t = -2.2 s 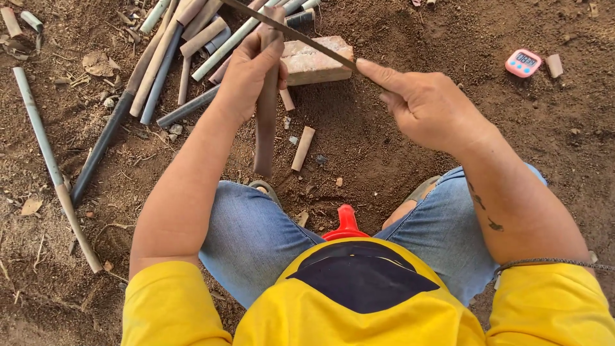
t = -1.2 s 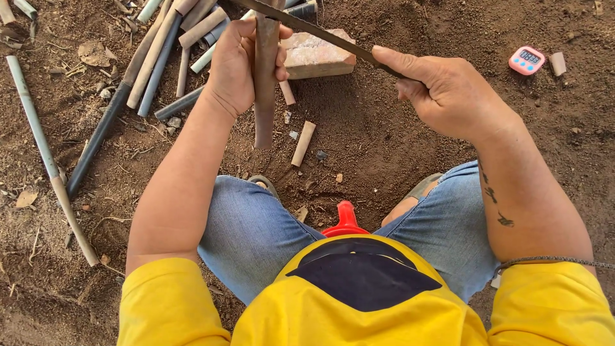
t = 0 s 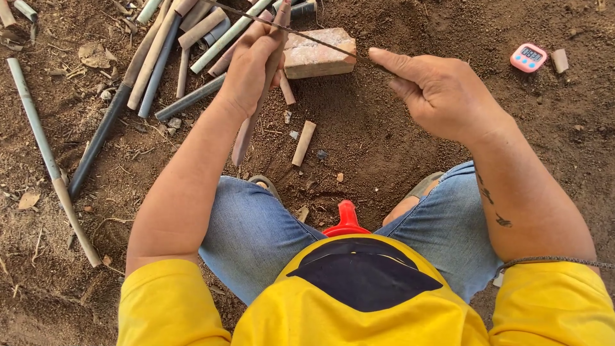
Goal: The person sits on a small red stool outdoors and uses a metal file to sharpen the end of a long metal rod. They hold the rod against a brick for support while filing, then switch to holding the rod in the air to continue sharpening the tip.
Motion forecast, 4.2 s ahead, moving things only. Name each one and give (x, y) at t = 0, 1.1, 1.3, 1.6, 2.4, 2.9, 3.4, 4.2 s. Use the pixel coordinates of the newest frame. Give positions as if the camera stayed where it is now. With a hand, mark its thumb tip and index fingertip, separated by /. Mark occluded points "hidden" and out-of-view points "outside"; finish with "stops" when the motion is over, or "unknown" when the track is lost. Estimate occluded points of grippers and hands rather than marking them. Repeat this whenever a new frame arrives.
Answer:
brown pipe-like rod: (263, 86) (273, 94) (278, 96) (275, 94) (269, 85) (278, 92) (279, 94) (273, 95)
flat metal file blade with black handle: (312, 39) (338, 42) (333, 55) (347, 44) (324, 40) (321, 45) (329, 48) (352, 39)
left hand: (277, 36)/(279, 45) (277, 37)/(292, 50) (288, 48)/(299, 56) (280, 39)/(293, 50) (277, 34)/(292, 41) (283, 43)/(304, 61) (286, 45)/(305, 63) (303, 48)/(300, 59)
right hand: (395, 84)/(373, 50) (422, 74)/(403, 54) (393, 89)/(376, 64) (430, 74)/(411, 53) (408, 71)/(395, 49) (403, 77)/(393, 58) (404, 80)/(392, 64) (431, 64)/(419, 51)

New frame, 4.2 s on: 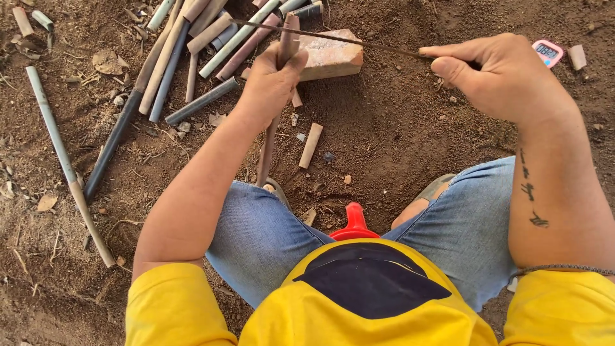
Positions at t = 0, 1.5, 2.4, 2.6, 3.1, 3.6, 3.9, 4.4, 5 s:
flat metal file blade with black handle: (356, 42) (334, 58) (335, 57) (343, 53) (343, 52) (344, 45) (331, 47) (337, 49) (329, 50)
left hand: (306, 52)/(304, 64) (304, 60)/(306, 60) (308, 62)/(306, 69) (306, 61)/(303, 66) (302, 60)/(304, 68) (305, 59)/(301, 66) (306, 60)/(303, 61) (302, 57)/(297, 63) (311, 66)/(312, 67)
right hand: (437, 66)/(424, 53) (410, 80)/(397, 68) (409, 78)/(398, 67) (419, 73)/(408, 63) (423, 69)/(412, 61) (427, 65)/(416, 54) (409, 73)/(398, 61) (419, 69)/(407, 57) (409, 72)/(401, 60)

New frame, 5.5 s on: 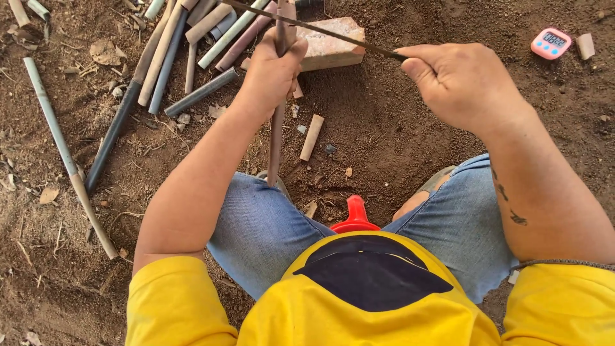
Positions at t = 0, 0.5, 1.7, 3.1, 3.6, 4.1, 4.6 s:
brown pipe-like rod: (281, 94) (278, 95) (284, 106) (289, 100) (278, 89) (275, 83) (273, 80)
flat metal file blade with black handle: (332, 34) (328, 38) (339, 40) (306, 36) (323, 32) (328, 22) (336, 37)
left hand: (304, 43)/(303, 43) (303, 47)/(302, 44) (313, 58)/(312, 59) (316, 66)/(318, 57) (305, 51)/(302, 47) (296, 30)/(286, 51) (256, 24)/(295, 46)
right hand: (407, 63)/(398, 51) (406, 60)/(396, 55) (415, 55)/(411, 52) (403, 53)/(386, 58) (411, 60)/(402, 48) (418, 52)/(409, 45) (428, 61)/(426, 41)

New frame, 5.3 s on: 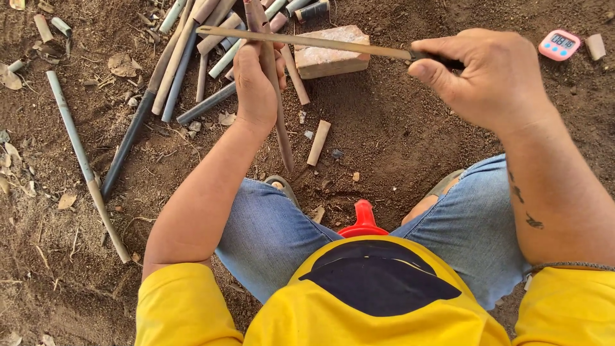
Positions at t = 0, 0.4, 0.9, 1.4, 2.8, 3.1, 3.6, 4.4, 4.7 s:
brown pipe-like rod: (274, 85) (281, 91) (287, 95) (287, 97) (293, 108) (294, 109) (298, 111) (289, 100) (285, 93)
flat metal file blade with black handle: (332, 45) (322, 44) (326, 48) (338, 46) (319, 46) (323, 49) (320, 49) (336, 38) (345, 36)
left hand: (252, 44)/(283, 53) (275, 46)/(291, 53) (290, 51)/(303, 60) (294, 52)/(306, 59) (303, 51)/(319, 72) (304, 52)/(322, 76) (309, 54)/(325, 75) (289, 40)/(307, 61) (276, 39)/(302, 60)
right hand: (413, 66)/(416, 43) (409, 66)/(403, 53) (405, 74)/(402, 57) (413, 60)/(410, 50) (408, 77)/(379, 44) (406, 76)/(382, 49) (403, 80)/(380, 55) (416, 72)/(403, 52) (427, 62)/(411, 47)

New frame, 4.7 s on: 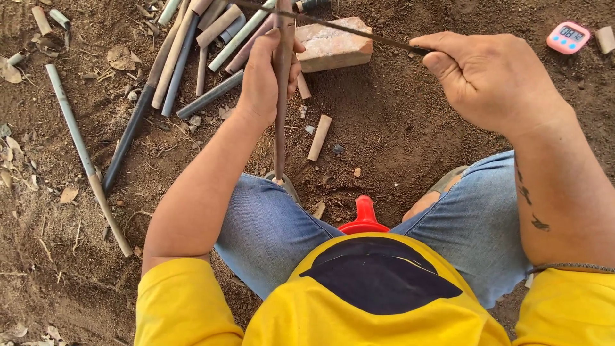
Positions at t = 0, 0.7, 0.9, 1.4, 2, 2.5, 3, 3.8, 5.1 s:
brown pipe-like rod: (283, 88) (286, 90) (284, 90) (288, 83) (277, 78) (274, 75) (291, 88) (298, 96) (302, 101)
flat metal file blade with black handle: (344, 29) (353, 33) (335, 39) (334, 45) (355, 43) (339, 39) (349, 40) (331, 50) (322, 48)
left hand: (273, 32)/(300, 54) (279, 34)/(299, 54) (277, 36)/(300, 57) (277, 49)/(308, 59) (269, 43)/(286, 53) (265, 29)/(281, 19) (292, 39)/(310, 19) (303, 48)/(330, 67) (311, 53)/(330, 70)
right hand: (430, 56)/(413, 40) (428, 49)/(416, 27) (423, 58)/(412, 33) (423, 63)/(413, 37) (445, 59)/(437, 31) (434, 64)/(423, 36) (441, 56)/(432, 29) (420, 73)/(410, 50) (408, 72)/(401, 54)

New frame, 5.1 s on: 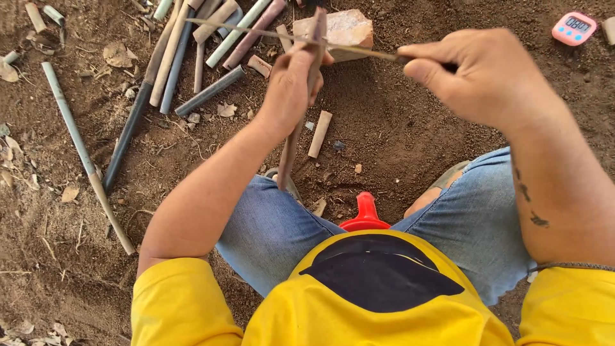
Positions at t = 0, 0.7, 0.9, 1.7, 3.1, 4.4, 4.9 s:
brown pipe-like rod: (302, 98) (287, 90) (285, 92) (284, 93) (278, 81) (330, 125) (353, 72)
flat metal file blade with black handle: (322, 44) (354, 25) (313, 31) (334, 25) outside hidden hidden
left hand: (310, 49)/(330, 66) (286, 27)/(308, 52) (290, 36)/(306, 55) (277, 36)/(304, 48) (273, 26)/(299, 34) (340, 83)/(355, 107) (377, 26)/(387, 58)
right hand: (410, 68)/(403, 49) (447, 39)/(436, 30) (407, 58)/(397, 45) (431, 44)/(423, 37) outside unknown

